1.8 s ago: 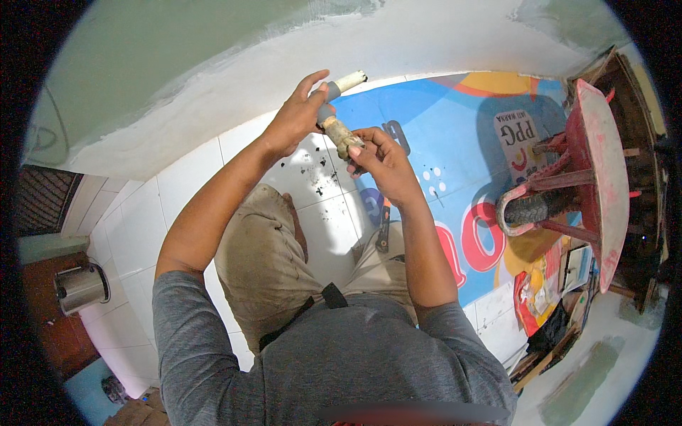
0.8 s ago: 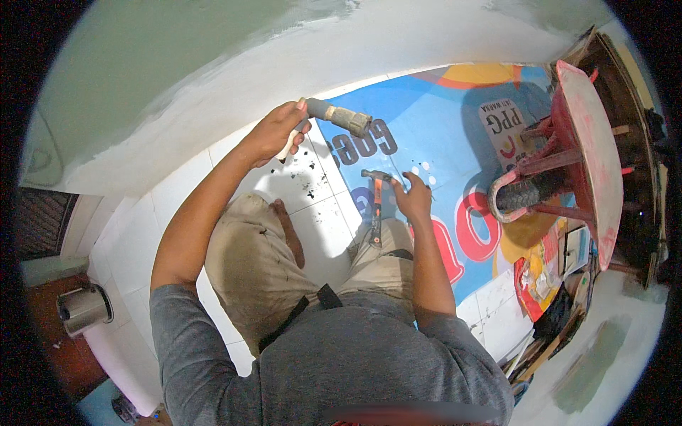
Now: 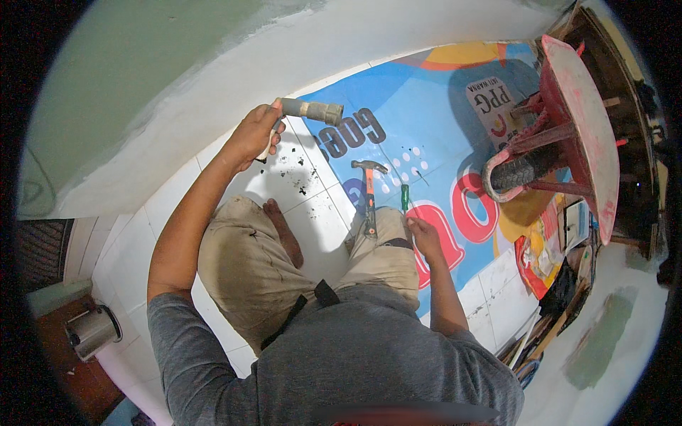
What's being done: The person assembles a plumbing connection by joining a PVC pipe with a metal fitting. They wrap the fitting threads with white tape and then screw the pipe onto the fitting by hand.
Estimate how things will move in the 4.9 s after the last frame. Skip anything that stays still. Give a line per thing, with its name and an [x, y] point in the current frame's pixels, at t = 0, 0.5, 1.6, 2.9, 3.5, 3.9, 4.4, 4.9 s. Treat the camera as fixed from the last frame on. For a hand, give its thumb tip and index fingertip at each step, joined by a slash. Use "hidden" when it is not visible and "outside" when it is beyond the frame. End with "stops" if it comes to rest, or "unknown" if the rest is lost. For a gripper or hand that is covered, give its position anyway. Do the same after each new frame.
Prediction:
gray PVC elbow assembly with white pipe stub: [292, 111] [293, 121] [300, 122] [343, 145] [348, 226] [587, 316] hidden hidden
left hand: [281, 100]/[286, 120] [283, 112]/[278, 123] [291, 103]/[289, 124] [334, 149]/[325, 131] [332, 219]/[349, 227] [581, 327]/[571, 339] unknown
right hand: [409, 223]/[409, 220] [426, 213]/[429, 216] [399, 279]/[399, 275] [396, 294]/[418, 283] [440, 261]/[439, 266] unknown

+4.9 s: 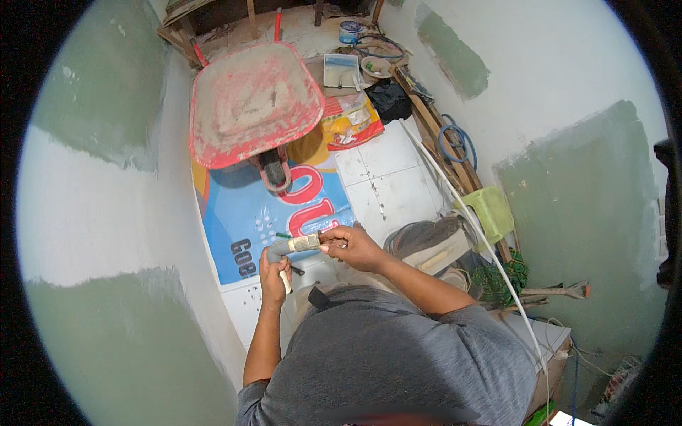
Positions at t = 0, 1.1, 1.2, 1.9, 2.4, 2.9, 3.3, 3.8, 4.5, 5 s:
gray PVC elbow assembly with white pipe stub: [288, 249] [344, 104] [340, 93] [297, 41] [294, 26] [276, 19] [255, 4] outside outside outside
left hand: [282, 260]/[282, 248] [338, 106]/[341, 109] [334, 94]/[337, 98] [289, 40]/[300, 39] [293, 26]/[296, 29] [277, 19]/[279, 21] [255, 4]/[257, 6] outside outside outside
right hand: [322, 249]/[318, 242] [382, 101]/[378, 99] [377, 87]/[373, 87] outside/[396, 3] [407, 59]/[414, 53] [371, 29]/[374, 21] [339, 3]/[349, 1] outside outside outside

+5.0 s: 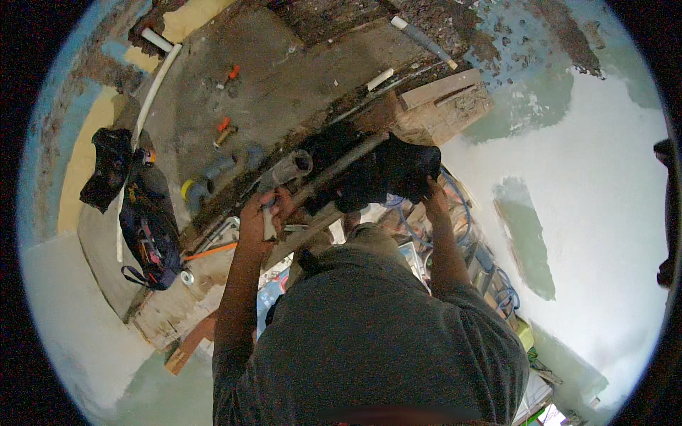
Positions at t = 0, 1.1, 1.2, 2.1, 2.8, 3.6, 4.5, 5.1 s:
gray PVC elbow assembly with white pipe stub: [274, 182] [298, 151] [300, 151] [328, 136] [279, 142] [306, 158] [327, 198] [312, 168]
black cloth rag: [389, 170] [362, 157] [364, 151] [373, 145] [370, 149] [369, 154] [367, 147] [349, 144]
left hand: [266, 194]/[275, 196] [294, 157]/[293, 168] [295, 159]/[293, 168] [339, 147]/[308, 110] [264, 119]/[276, 148] [293, 128]/[298, 153] [345, 197]/[336, 181] [328, 158]/[309, 158]
right hand: [426, 180]/[420, 174] [354, 155]/[353, 148] [346, 162]/[346, 151] [357, 167]/[359, 161] [382, 150]/[378, 139] [356, 175]/[363, 169] [339, 154]/[349, 154] [356, 128]/[359, 121]

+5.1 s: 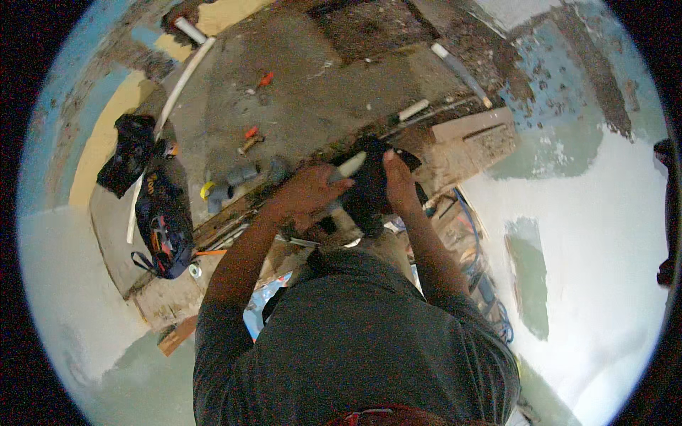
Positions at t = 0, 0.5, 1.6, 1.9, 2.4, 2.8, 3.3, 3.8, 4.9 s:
gray PVC elbow assembly with white pipe stub: [335, 192] [257, 198] [263, 260] [274, 265] [257, 290] [240, 305] [230, 311] [224, 291] [246, 279]
black cloth rag: [375, 183] [388, 191] [292, 224] [292, 224] hidden hidden hidden hidden hidden
small gray PVC elbow fitting: hidden hidden [178, 227] [178, 227] [178, 227] [180, 232] [163, 234] [210, 251] [230, 244]
small threaded metal fitting: hidden hidden hidden hidden hidden hidden [147, 245] [192, 258] [206, 250]
left hand: [352, 186]/[332, 181] [257, 193]/[252, 192] [266, 261]/[273, 258] [273, 263]/[281, 261] [250, 288]/[255, 286] [228, 297]/[234, 301] [210, 303]/[218, 295] [200, 274]/[210, 266] [216, 264]/[231, 257]
right hand: [384, 159]/[386, 150] [453, 171]/[464, 162] [275, 244]/[266, 226] [287, 243]/[279, 234] [194, 235]/[194, 224] [173, 247]/[167, 240] [154, 250]/[141, 243] [198, 263]/[173, 257] [205, 247]/[205, 241]

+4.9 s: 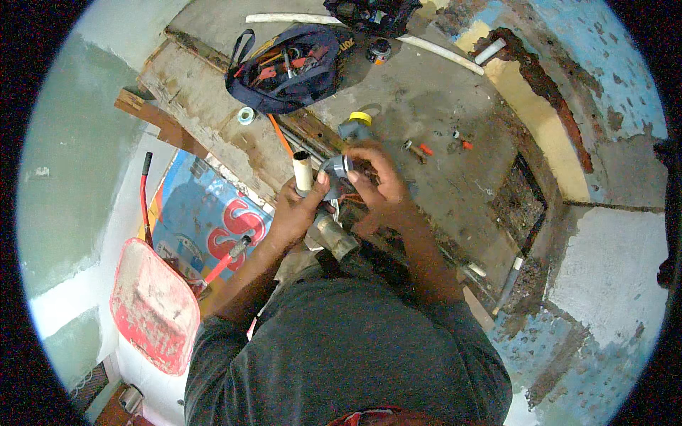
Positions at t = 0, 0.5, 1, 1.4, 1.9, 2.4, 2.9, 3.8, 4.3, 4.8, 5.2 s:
gray PVC elbow assembly with white pipe stub: [318, 213] [319, 214] [316, 216] [310, 221] [301, 224] [295, 222] [290, 210] [281, 203] stops
small gray PVC elbow fitting: [332, 173] [336, 172] [334, 179] [327, 187] [321, 190] [316, 190] [313, 185] [304, 179] [305, 180] [305, 181] [297, 179]
small threaded metal fitting: [348, 164] [352, 166] [349, 173] [341, 182] [331, 184] [326, 184] [325, 183] [314, 172] [315, 175] [315, 175] [326, 167]
left hand: [326, 175]/[327, 183] [328, 176]/[326, 185] [327, 184]/[324, 192] [319, 188]/[320, 195] [311, 190]/[314, 200] [306, 190]/[307, 197] [303, 183]/[303, 192] [293, 177]/[293, 192] [296, 178]/[295, 194] [296, 180]/[295, 193] [289, 177]/[290, 188]
right hand: [356, 166]/[356, 159] [355, 168]/[359, 156] [348, 182]/[353, 171] [340, 189]/[346, 173] [332, 191]/[338, 176] [327, 190]/[331, 180] [324, 192]/[327, 176] [311, 180]/[312, 168] [312, 182]/[315, 169] [309, 175]/[315, 165] [322, 175]/[328, 162]

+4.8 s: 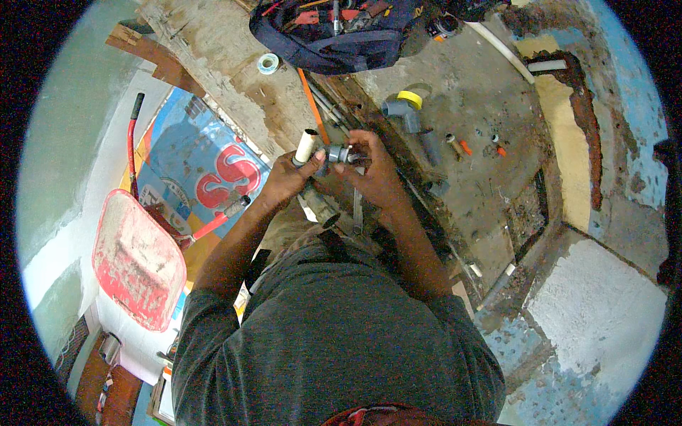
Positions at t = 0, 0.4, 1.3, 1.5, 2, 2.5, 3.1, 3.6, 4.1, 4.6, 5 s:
gray PVC elbow assembly with white pipe stub: [306, 185] [301, 179] [283, 136] [284, 138] [288, 138] [270, 130] stops
small gray PVC elbow fitting: [331, 155] [322, 150] [301, 120] stops
small threaded metal fitting: [351, 155] [361, 146] [369, 162] [364, 163] [358, 155] [312, 148] [225, 148] [221, 161] [238, 173] [298, 232] [279, 220]
roll of white thread seal tape: [267, 63] [267, 63] [267, 63] [267, 63] [267, 63] [267, 63] [267, 63] [251, 73] [286, 138] [355, 204] [354, 220]
left hand: [324, 156]/[318, 166] [316, 149]/[310, 159] [288, 110]/[269, 105] [284, 118]/[268, 120] [283, 131]/[252, 118] [298, 158]/[306, 142] [231, 149]/[221, 160] [226, 146]/[231, 140] [275, 170]/[262, 147] [329, 224]/[330, 213] [314, 216]/[317, 210]
right hand: [344, 155]/[351, 143] [355, 154]/[365, 141] [366, 173]/[377, 161] [360, 174]/[371, 161] [354, 167]/[365, 151] [314, 160]/[323, 145] [268, 89]/[266, 79] [255, 83]/[257, 73] [297, 149]/[286, 141] [351, 227]/[361, 206] [343, 242]/[346, 215]

